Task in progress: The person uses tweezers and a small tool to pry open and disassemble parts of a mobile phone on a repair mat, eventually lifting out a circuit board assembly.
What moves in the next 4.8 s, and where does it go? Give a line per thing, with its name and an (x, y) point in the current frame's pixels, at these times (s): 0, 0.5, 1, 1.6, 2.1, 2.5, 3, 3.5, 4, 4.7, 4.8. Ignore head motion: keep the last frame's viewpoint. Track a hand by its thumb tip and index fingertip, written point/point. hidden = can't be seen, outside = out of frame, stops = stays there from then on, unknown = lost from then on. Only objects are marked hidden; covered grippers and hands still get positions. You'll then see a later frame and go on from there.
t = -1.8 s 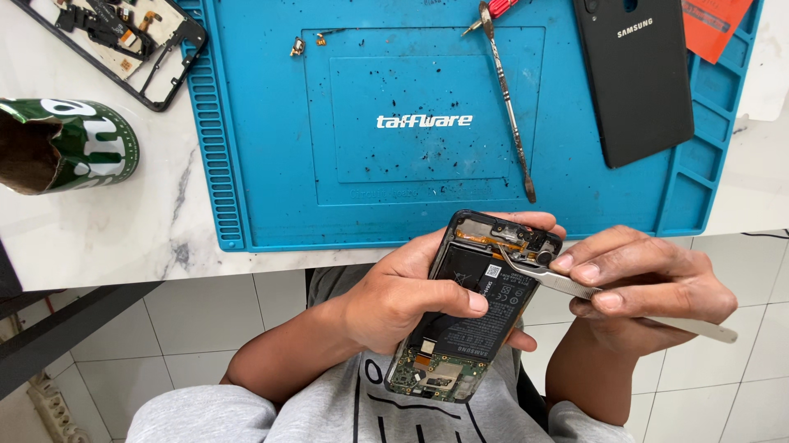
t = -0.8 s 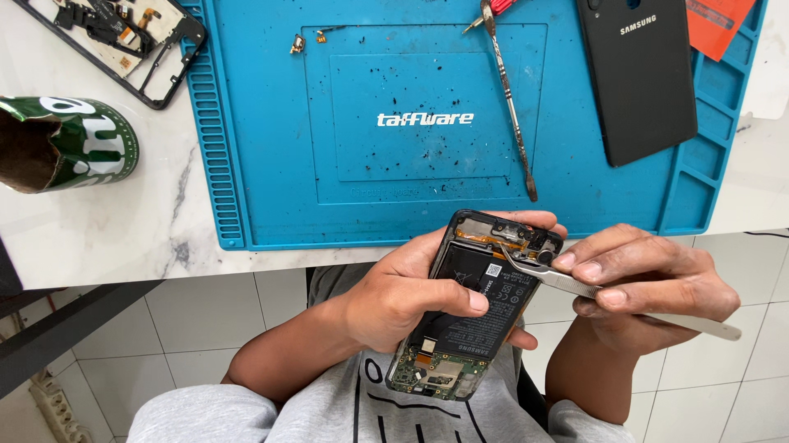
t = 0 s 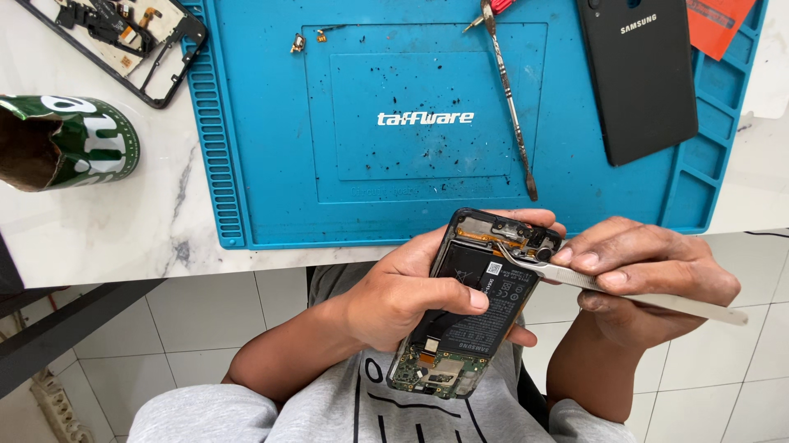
opened phone with exposed battery: (473, 304) (474, 304) (474, 302) (461, 294) (457, 282) (458, 288) (456, 286) (466, 294) (473, 300) stops
curved metal tweezers: (623, 290) (624, 286) (630, 289) (624, 252) (628, 214) (587, 192) (567, 195) (572, 156) (553, 142) stops
left hand: (487, 299)/(543, 218) (487, 300)/(546, 219) (488, 296)/(547, 216) (470, 281)/(539, 193) (471, 271)/(501, 171) (476, 277)/(509, 190) (471, 275)/(504, 199) (484, 276)/(511, 228) (492, 285)/(501, 240) (492, 284)/(499, 251) (491, 285)/(497, 251)
right hand: (581, 301)/(606, 280) (596, 297)/(612, 274) (611, 305)/(626, 281) (601, 254)/(614, 236) (601, 238)/(569, 207) (540, 182)/(536, 180) (492, 221)/(521, 183) (553, 144)/(539, 148) (506, 244)/(513, 191) (493, 234)/(512, 182) (491, 233)/(515, 167)

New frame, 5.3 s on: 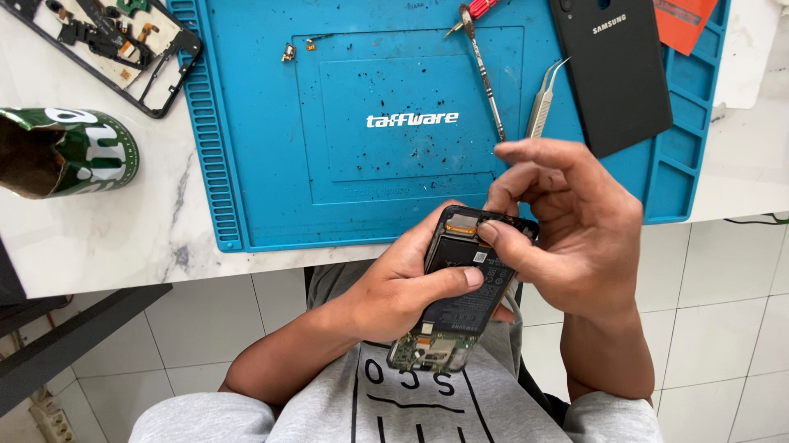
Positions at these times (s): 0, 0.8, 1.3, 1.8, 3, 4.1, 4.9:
opened phone with exposed battery: (461, 289) (464, 296) (463, 294) (463, 294) (448, 281) (483, 230) (436, 187)
left hand: (482, 272)/(483, 241) (489, 278)/(494, 251) (486, 276)/(493, 243) (486, 276)/(496, 238) (464, 258)/(474, 214) (489, 265)/(531, 229) (450, 214)/(476, 170)
right hand: (481, 220)/(506, 152) (498, 234)/(514, 174) (510, 242)/(507, 177) (527, 250)/(514, 173) (521, 231)/(538, 159) (472, 171)/(475, 101) (494, 166)/(479, 114)

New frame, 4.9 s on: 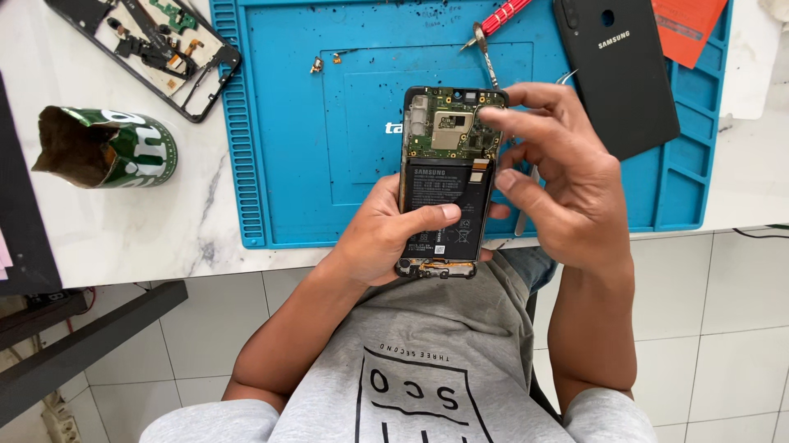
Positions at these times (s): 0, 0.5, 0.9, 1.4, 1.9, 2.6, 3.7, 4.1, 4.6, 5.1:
opened phone with exposed battery: (448, 185) (457, 193) (461, 198) (464, 208) (465, 206) (460, 196) (436, 186) (352, 165) (358, 168) (345, 171)
left hand: (460, 209)/(485, 171) (469, 220)/(485, 190) (471, 227)/(485, 204) (474, 234)/(486, 209) (476, 232)/(490, 204) (475, 221)/(485, 197) (431, 185)/(472, 160) (328, 164)/(382, 126) (335, 166)/(392, 125) (320, 169)/(375, 117)
right hand: (502, 165)/(488, 116) (491, 186)/(521, 176) (493, 193)/(552, 158) (494, 209)/(558, 165) (493, 206)/(551, 162) (490, 185)/(540, 150) (558, 170)/(556, 138) (609, 122)/(641, 129) (583, 133)/(590, 129) (409, 45)/(431, 42)

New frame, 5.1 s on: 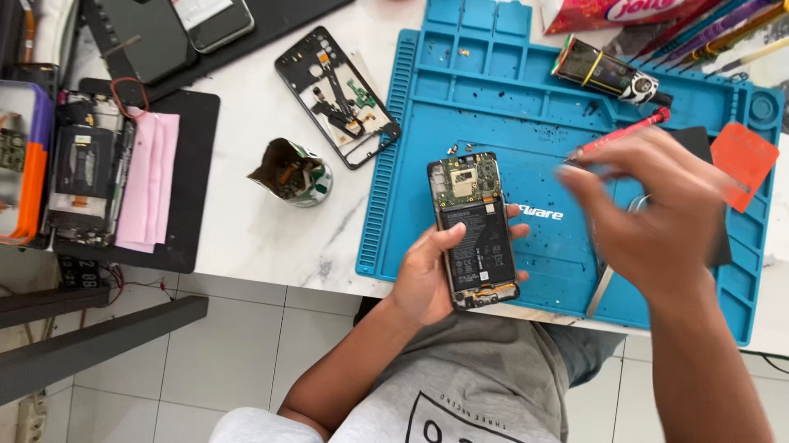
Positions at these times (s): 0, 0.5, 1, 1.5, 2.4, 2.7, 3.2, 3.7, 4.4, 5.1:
opened phone with exposed battery: (475, 231) (478, 239) (479, 245) (480, 247) (550, 247) (546, 245) (544, 251) (546, 259) (557, 265) (626, 185)
black flex cable with orange ends: (337, 89) (337, 89) (333, 88) (334, 92) (552, 273) (550, 262) (550, 256) (551, 257) (571, 268) (633, 202)
left hand: (464, 225)/(502, 198) (466, 224)/(497, 223) (468, 228)/(487, 209) (465, 227)/(486, 210) (546, 256)/(575, 228) (544, 253)/(565, 224) (535, 265)/(555, 240) (546, 283)/(556, 257) (541, 286)/(547, 252) (613, 199)/(612, 166)
right hand: (559, 159)/(578, 162) (339, 90)/(364, 75) (334, 98)/(344, 76) (348, 88)/(347, 74) (548, 267)/(560, 262) (544, 254)/(557, 254) (545, 254)/(549, 242) (565, 272)/(555, 243) (564, 243)/(629, 193) (626, 163)/(694, 101)

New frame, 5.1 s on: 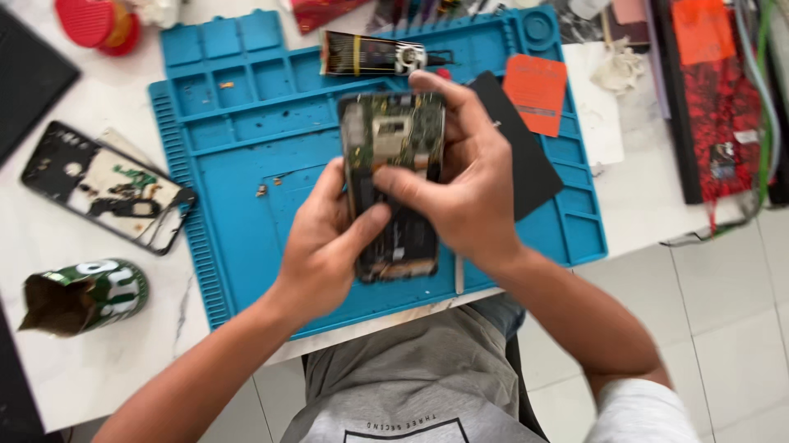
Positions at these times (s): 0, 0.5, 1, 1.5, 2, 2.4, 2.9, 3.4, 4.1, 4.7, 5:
opened phone with exposed battery: (393, 185) (386, 164) (397, 174) (403, 174) (403, 175) (401, 174) (391, 170) (378, 184) (377, 184) (375, 188) (370, 191)
black flex cable with orange ends: (388, 212) (375, 189) (376, 196) (381, 195) (389, 201) (383, 196) (375, 193) (364, 207) (358, 205) (358, 215) (354, 218)
left hand: (383, 207)/(385, 163) (377, 194)/(382, 155) (381, 204)/(388, 170) (383, 210)/(391, 179) (387, 210)/(390, 173) (384, 203)/(389, 175) (370, 182)/(383, 157) (352, 167)/(370, 148) (351, 175)/(367, 154) (350, 182)/(366, 162) (348, 184)/(364, 159)
right hand: (375, 168)/(411, 79) (373, 157)/(397, 88) (383, 182)/(412, 110) (386, 181)/(412, 123) (392, 185)/(423, 137) (394, 178)/(418, 126) (396, 164)/(408, 118) (378, 186)/(387, 132) (378, 184)/(384, 125) (376, 197)/(386, 135) (378, 205)/(385, 139)

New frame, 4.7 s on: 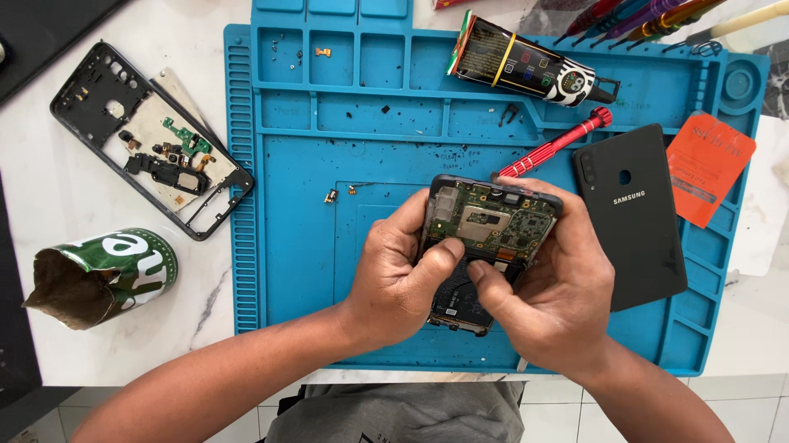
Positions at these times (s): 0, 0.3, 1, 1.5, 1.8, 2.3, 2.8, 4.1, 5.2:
opened phone with exposed battery: (481, 252) (474, 255) (480, 243) (475, 222) (470, 268) (489, 277) (494, 289) (482, 243) (475, 243)
black flex cable with orange ends: (451, 281) (445, 283) (453, 272) (463, 246) hidden hidden hidden (461, 256) (461, 257)
small black camera module: (133, 144) (133, 144) (133, 144) (133, 144) (133, 144) (132, 142) hidden hidden (463, 186)
left hand: (454, 238)/(477, 213) (450, 240)/(477, 211) (451, 225)/(467, 201) (464, 220)/(473, 178) (463, 201)/(469, 214) (496, 215)/(462, 225) (490, 229)/(461, 240) (485, 239)/(503, 185) (481, 242)/(493, 196)
right hand: (478, 263)/(516, 189) (481, 278)/(511, 191) (486, 247)/(518, 164) (505, 198)/(515, 157) (139, 173)/(143, 175) (133, 114)/(123, 139) (116, 110)/(132, 116) (543, 133)/(528, 159) (470, 192)/(480, 179)

